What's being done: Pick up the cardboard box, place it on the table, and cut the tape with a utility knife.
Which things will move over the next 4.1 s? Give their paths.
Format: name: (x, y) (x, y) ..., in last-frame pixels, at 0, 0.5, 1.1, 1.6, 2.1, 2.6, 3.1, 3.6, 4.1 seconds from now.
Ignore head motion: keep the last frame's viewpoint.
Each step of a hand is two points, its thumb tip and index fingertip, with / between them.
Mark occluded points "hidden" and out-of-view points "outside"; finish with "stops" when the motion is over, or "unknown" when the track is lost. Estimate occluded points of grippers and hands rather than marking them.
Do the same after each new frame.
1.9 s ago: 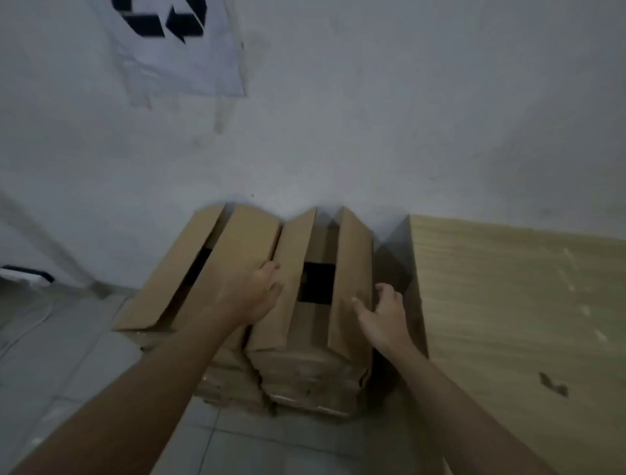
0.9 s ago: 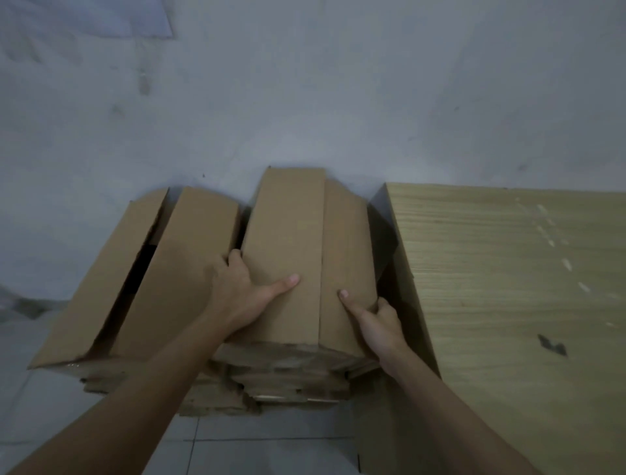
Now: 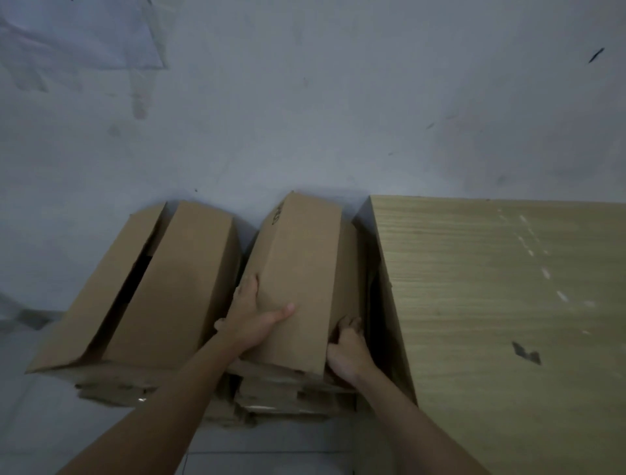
brown cardboard box: (301, 292) (279, 251) (600, 156) outside outside outside outside outside outside
left hand: (299, 302)/(257, 269) (262, 238)/(247, 213) (529, 162)/(459, 143) (621, 262)/(561, 240) outside/(608, 277) (621, 270)/(610, 260) outside outside outside
right hand: (309, 340)/(344, 316) (349, 283)/(339, 260) outside outside outside outside outside outside outside

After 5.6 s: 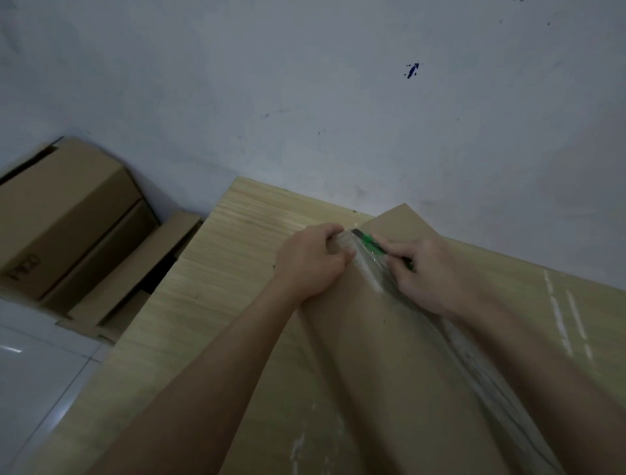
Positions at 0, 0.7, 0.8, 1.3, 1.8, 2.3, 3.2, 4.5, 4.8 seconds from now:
brown cardboard box: (411, 353) (414, 358) (413, 359) (420, 365) (416, 364) (413, 363) (417, 379) (420, 354) (428, 362)
green utility knife: (377, 248) (372, 243) (371, 243) (367, 239) (360, 243) (372, 256) (440, 337) (534, 444) (520, 430)
left hand: (352, 243)/(342, 219) (352, 243)/(344, 223) (352, 244)/(343, 221) (351, 243)/(344, 222) (352, 245)/(346, 224) (350, 244)/(345, 223) (442, 390)/(415, 325) (433, 350)/(428, 301) (477, 411)/(451, 339)
right hand: (389, 249)/(365, 226) (371, 241)/(358, 235) (373, 243)/(361, 238) (383, 250)/(375, 252) (374, 242)/(363, 247) (386, 259)/(376, 262) (449, 337)/(423, 313) (562, 455)/(521, 409) (532, 439)/(496, 399)

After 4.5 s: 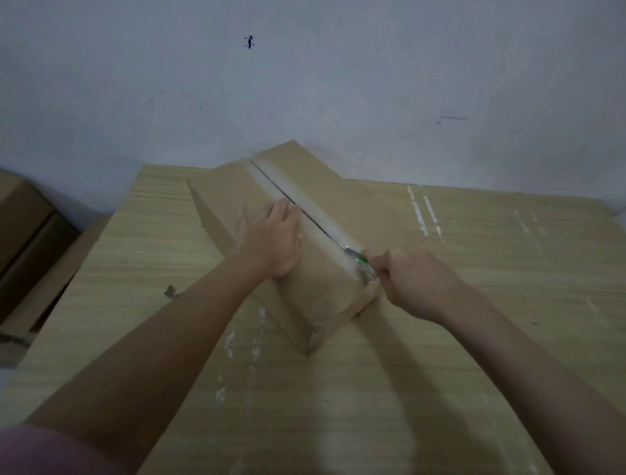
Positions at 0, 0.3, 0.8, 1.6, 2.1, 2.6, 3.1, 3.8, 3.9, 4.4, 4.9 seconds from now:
brown cardboard box: (298, 240) (298, 238) (300, 240) (301, 235) (301, 228) (300, 226) (298, 222) (296, 220) (294, 220) (291, 219) (273, 231)
green utility knife: (362, 260) (351, 253) (363, 265) (392, 292) (403, 286) (391, 281) (392, 266) (384, 275) (382, 280) (375, 304) (355, 251)
left hand: (303, 231)/(297, 204) (330, 255)/(315, 223) (326, 252)/(315, 219) (369, 290)/(353, 261) (375, 281)/(359, 246) (374, 274)/(362, 243) (376, 266)/(361, 240) (371, 265)/(360, 239) (372, 262)/(360, 239) (376, 268)/(349, 243) (312, 277)/(296, 267)
right hand: (378, 260)/(361, 249) (361, 258)/(344, 248) (379, 259)/(361, 253) (402, 313)/(389, 283) (399, 286)/(400, 270) (390, 287)/(380, 264) (389, 274)/(384, 250) (381, 285)/(368, 267) (378, 290)/(369, 269) (377, 310)/(366, 294) (323, 267)/(362, 219)

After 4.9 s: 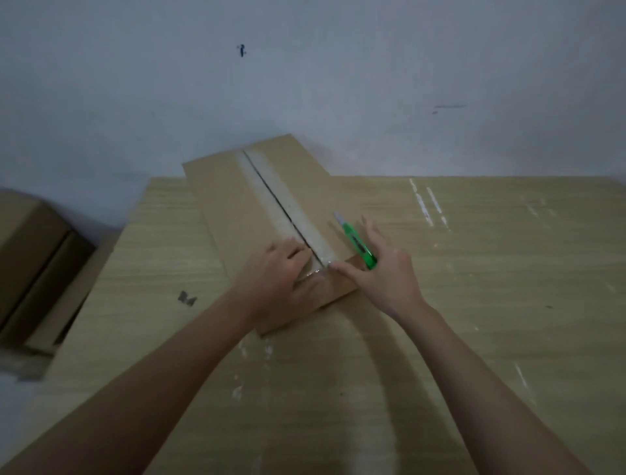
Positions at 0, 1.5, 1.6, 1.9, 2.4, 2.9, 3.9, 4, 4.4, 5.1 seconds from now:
brown cardboard box: (276, 230) (266, 220) (265, 217) (272, 217) (323, 280) (332, 246) (298, 211) stops
green utility knife: (358, 244) (332, 228) (332, 227) (331, 187) (367, 154) (450, 209) (376, 251) (375, 251) (375, 252) (369, 260)
left hand: (317, 273)/(301, 264) (264, 225)/(265, 221) (274, 240)/(272, 234) (238, 211)/(204, 208) (286, 245)/(267, 216) (345, 204)/(339, 168) (348, 257)/(337, 234) (348, 258)/(337, 236) (343, 255)/(343, 238) (339, 249)/(340, 236)
right hand: (327, 262)/(363, 212) (312, 237)/(340, 253) (309, 245)/(328, 248) (319, 196)/(330, 215) (342, 189)/(370, 181) (397, 219)/(435, 229) (371, 256)/(377, 228) (372, 258)/(377, 231) (372, 262)/(367, 238) (366, 271)/(350, 262)

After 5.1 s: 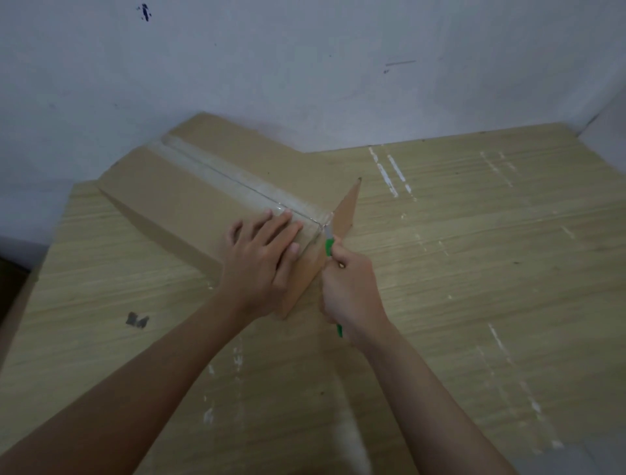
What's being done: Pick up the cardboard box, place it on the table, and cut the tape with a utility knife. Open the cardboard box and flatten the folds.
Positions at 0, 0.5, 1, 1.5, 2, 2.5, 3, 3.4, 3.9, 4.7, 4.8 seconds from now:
brown cardboard box: (237, 206) (227, 205) (227, 205) (228, 206) (223, 213) (201, 234) (200, 225) (226, 199) (228, 216) (230, 217) (208, 225)
green utility knife: (330, 249) (326, 243) (321, 250) (317, 257) (330, 271) (269, 225) (278, 214) (377, 180) (418, 275) hidden hidden
left hand: (294, 241)/(296, 225) (296, 237)/(297, 222) (293, 237)/(295, 220) (292, 237)/(294, 221) (288, 266)/(282, 235) (254, 270)/(241, 252) (209, 251)/(210, 244) (251, 253)/(251, 231) (279, 247)/(283, 240) (205, 229)/(178, 227) (173, 262)/(159, 249)
right hand: (328, 261)/(310, 253) (328, 256)/(307, 248) (324, 264)/(306, 261) (317, 270)/(304, 265) (337, 269)/(307, 256) (273, 269)/(257, 182) (273, 220)/(276, 182) (364, 173)/(359, 176) (419, 275)/(412, 259) (309, 207)/(313, 159) (303, 211)/(314, 161)

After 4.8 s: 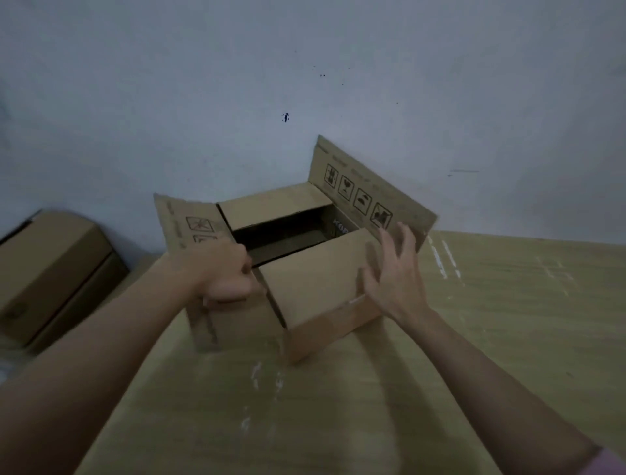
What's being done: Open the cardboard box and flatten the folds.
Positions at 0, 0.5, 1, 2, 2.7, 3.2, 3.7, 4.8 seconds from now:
brown cardboard box: (293, 260) (260, 259) (276, 279) (285, 273) (235, 293) (227, 295) (217, 279) (232, 288)
left hand: (266, 279)/(255, 269) (295, 297)/(295, 265) (291, 366)/(300, 352) (237, 265)/(205, 216) (165, 233)/(152, 207) (268, 289)/(265, 244) (252, 265)/(244, 238) (212, 265)/(222, 222)
right hand: (366, 267)/(382, 231) (308, 267)/(319, 226) (371, 344)/(385, 308) (384, 206)/(382, 205) (328, 259)/(323, 257) (294, 281)/(347, 245) (249, 320)/(284, 268) (323, 197)/(331, 203)

